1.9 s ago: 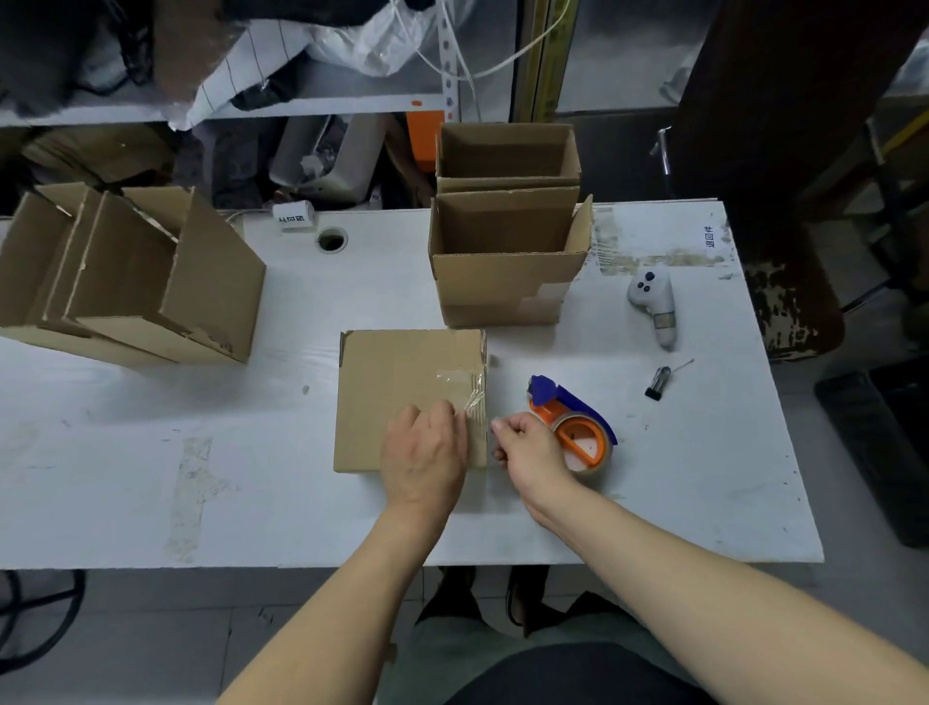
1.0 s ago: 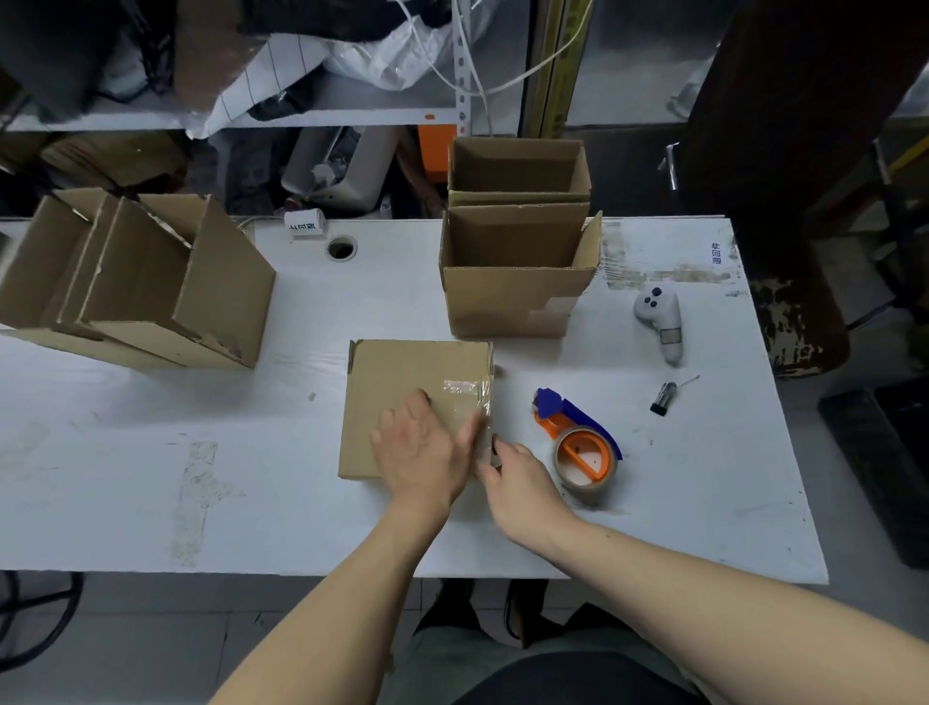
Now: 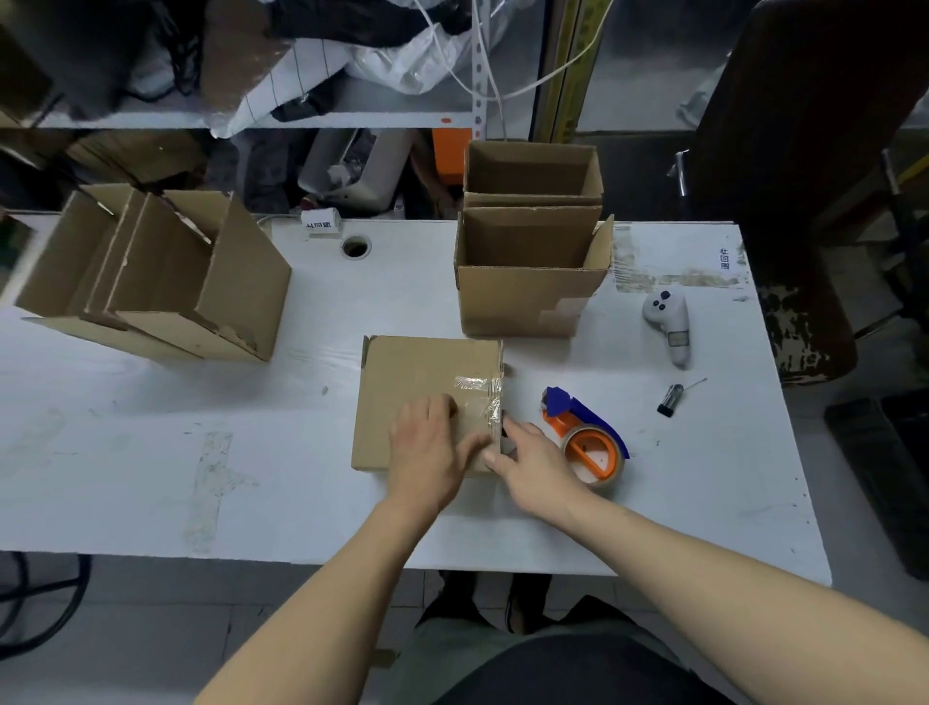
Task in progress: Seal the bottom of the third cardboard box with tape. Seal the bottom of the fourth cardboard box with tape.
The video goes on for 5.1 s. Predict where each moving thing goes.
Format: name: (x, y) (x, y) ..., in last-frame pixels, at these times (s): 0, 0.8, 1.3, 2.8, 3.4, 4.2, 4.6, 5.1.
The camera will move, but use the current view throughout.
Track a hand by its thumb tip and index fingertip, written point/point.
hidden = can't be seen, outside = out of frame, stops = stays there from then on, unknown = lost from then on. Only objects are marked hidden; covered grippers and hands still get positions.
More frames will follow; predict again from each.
brown cardboard box: (428, 404) (448, 384) (440, 373) (533, 318) (536, 313) (551, 312) stops
brown cardboard box: (203, 278) (203, 278) (203, 278) (203, 278) (203, 278) (203, 278) (203, 278) (229, 327)
left hand: (485, 431)/(449, 424) (376, 391)/(380, 382) (410, 391)/(411, 386) (465, 346)/(461, 334) (469, 364)/(454, 331) (273, 390)/(243, 379) (242, 356)/(184, 348) (237, 393)/(211, 378)
right hand: (486, 449)/(483, 412) (503, 408)/(500, 419) (491, 381)/(478, 376) (591, 362)/(588, 344) (589, 364)/(594, 338) (323, 351)/(322, 306) (264, 278)/(272, 222) (293, 332)/(311, 305)

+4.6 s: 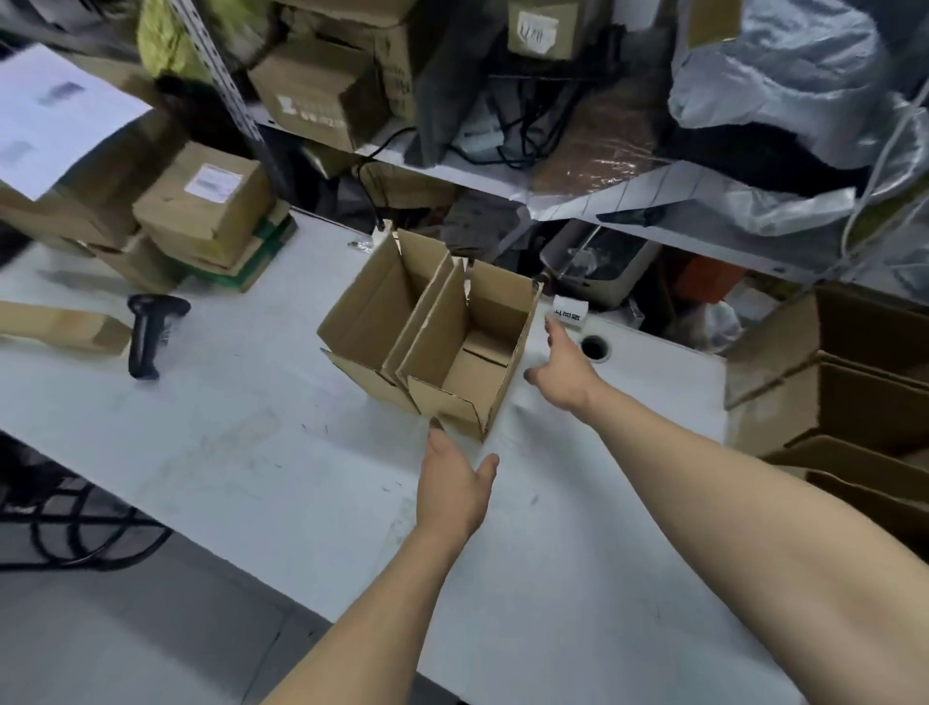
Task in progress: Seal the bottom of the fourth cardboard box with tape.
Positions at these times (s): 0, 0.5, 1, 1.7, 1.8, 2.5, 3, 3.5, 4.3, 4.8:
brown cardboard box: (469, 346) (503, 428) (645, 629) (714, 661) (714, 660) (708, 656) (705, 655) (704, 656) (676, 654) (751, 681)
left hand: (492, 451)/(430, 415) (499, 509)/(473, 477) (590, 636)/(567, 630) (627, 625)/(627, 680) (629, 617)/(610, 667) (632, 585)/(607, 601) (637, 589)/(613, 594) (628, 642)/(604, 626) (652, 697)/(604, 605) outside/(691, 610)
right hand: (528, 370)/(550, 313) (570, 459)/(594, 435) (718, 682)/(712, 633) outside/(795, 675) outside/(798, 676) outside/(800, 678) outside/(797, 675) outside/(795, 677) outside/(746, 670) outside/(786, 668)

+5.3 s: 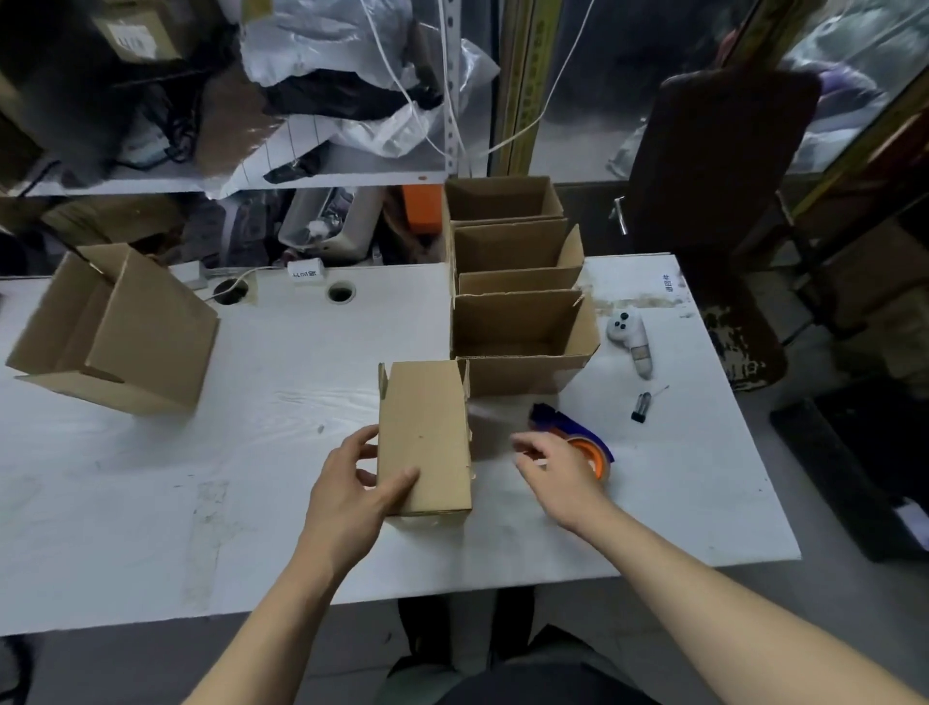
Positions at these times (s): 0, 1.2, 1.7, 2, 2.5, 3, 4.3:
blue and orange tape dispenser: (575, 445) (545, 426) (526, 419) (556, 412) (547, 472) stops
left hand: (415, 463)/(382, 421) (487, 392)/(490, 420) (457, 397)/(466, 416) (418, 393)/(428, 407) (476, 368)/(481, 383) (455, 381)/(459, 399) (438, 406)/(429, 427)
right hand: (518, 452)/(511, 433) (534, 458)/(540, 377) (549, 424)/(524, 369) (578, 421)/(554, 364) (544, 464)/(527, 425) (495, 378)/(468, 377) (470, 402)/(483, 391)

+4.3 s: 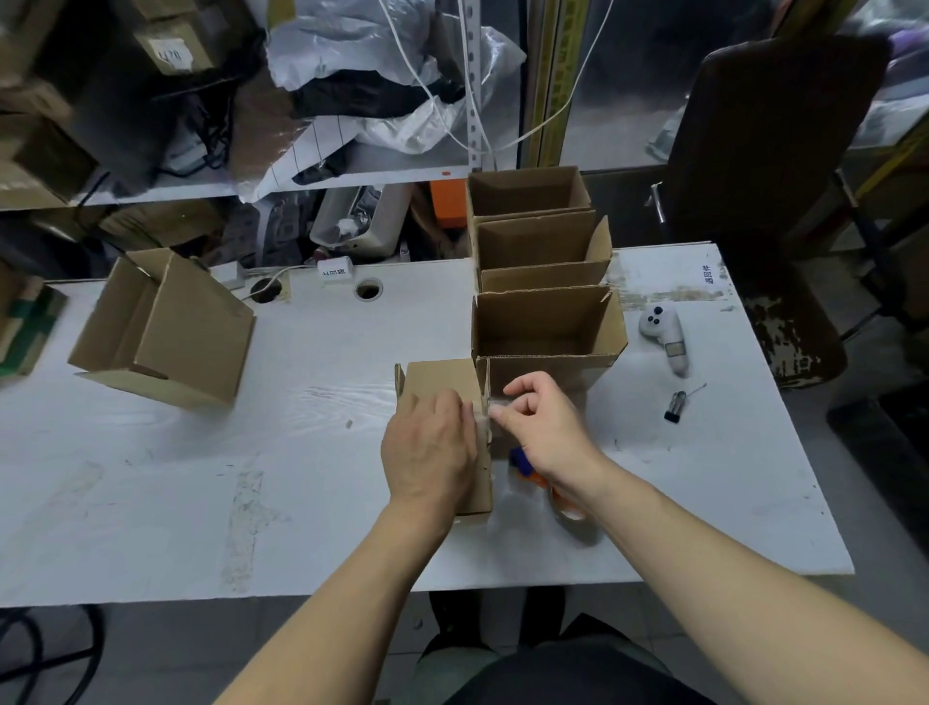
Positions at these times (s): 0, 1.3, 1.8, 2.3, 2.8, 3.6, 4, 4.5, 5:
blue and orange tape dispenser: (555, 481) (555, 481) (555, 481) (555, 481) (555, 481) (564, 479) (577, 434) (578, 409) (563, 422)
left hand: (459, 406)/(449, 426) (463, 408)/(411, 381) (463, 408)/(412, 379) (449, 407)/(416, 380) (461, 400)/(409, 370) (470, 410)/(414, 367) (471, 402)/(454, 384) (507, 368)/(522, 406) (491, 386)/(494, 422)
right hand: (491, 402)/(504, 390) (492, 412)/(500, 394) (496, 430)/(492, 418) (477, 434)/(492, 408) (470, 450)/(472, 421) (584, 473)/(573, 452) (582, 451)/(576, 400) (576, 425)/(569, 358) (580, 427)/(565, 371)

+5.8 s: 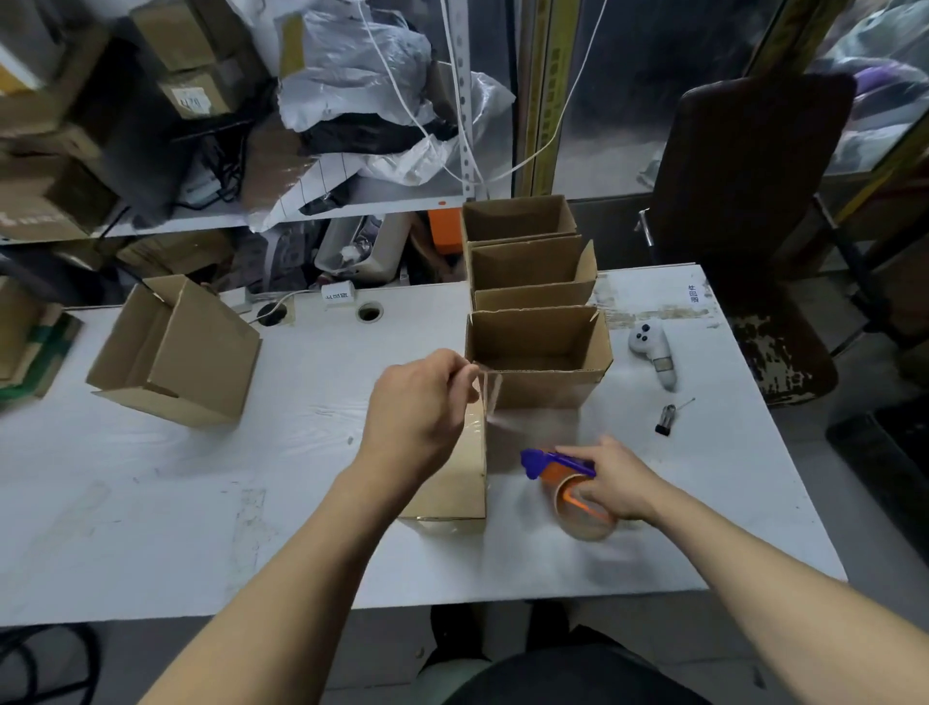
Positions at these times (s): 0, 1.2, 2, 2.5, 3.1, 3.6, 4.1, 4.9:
brown cardboard box: (444, 452) (444, 452) (442, 446) (443, 444) (448, 447) (437, 434) stops
blue and orange tape dispenser: (575, 488) (568, 489) (568, 489) (568, 489) (568, 489) (568, 489) (564, 490) (541, 435)
left hand: (470, 360)/(469, 377) (454, 415)/(455, 435) (454, 445)/(410, 431) (461, 440)/(403, 403) (486, 442)/(412, 415) (448, 419)/(415, 413) (448, 419)/(392, 400) (482, 409)/(493, 435)
right hand: (573, 484)/(556, 445) (500, 433)/(499, 423) (491, 455)/(497, 429) (470, 482)/(480, 440) (462, 483)/(483, 448) (462, 458)/(468, 466) (581, 493)/(587, 483) (554, 452)/(541, 392)

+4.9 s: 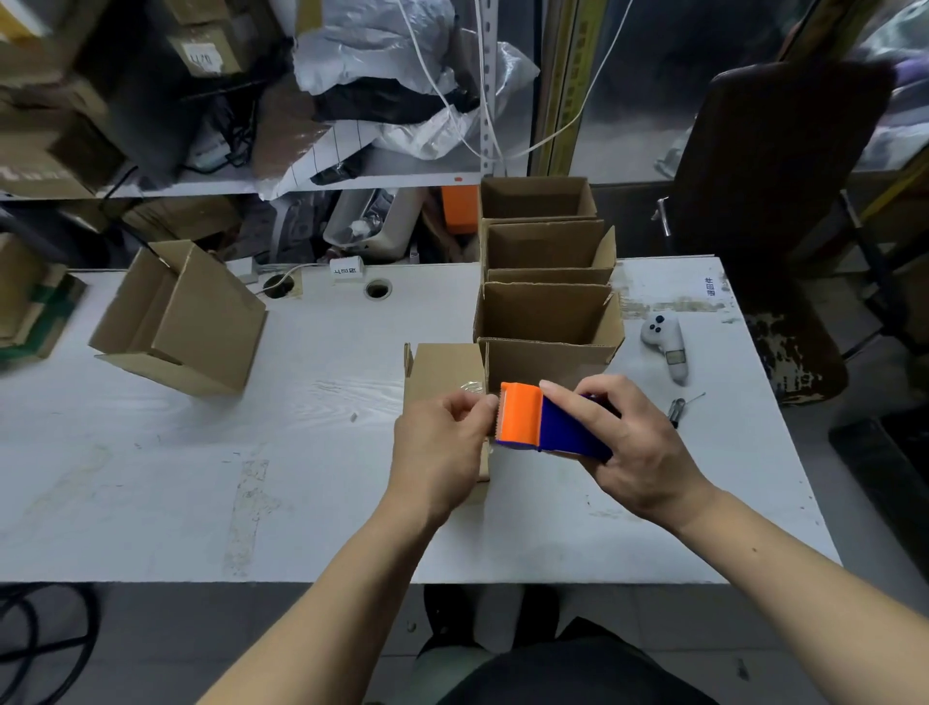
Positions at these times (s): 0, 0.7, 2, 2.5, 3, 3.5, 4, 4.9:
blue and orange tape dispenser: (555, 422) (579, 472) (561, 471) stops
left hand: (495, 391)/(505, 418) (510, 381)/(512, 398) (457, 434)/(443, 449) (471, 426)/(406, 400) (485, 426)/(410, 400) (406, 409)/(395, 401) (379, 423)/(385, 431) (442, 452)/(418, 397)
right hand: (565, 439)/(556, 378) (575, 467)/(561, 429) (497, 439)/(502, 425) (506, 458)/(506, 433) (485, 469)/(475, 453) (487, 439)/(476, 456) (523, 447)/(494, 458) (487, 445)/(488, 416)

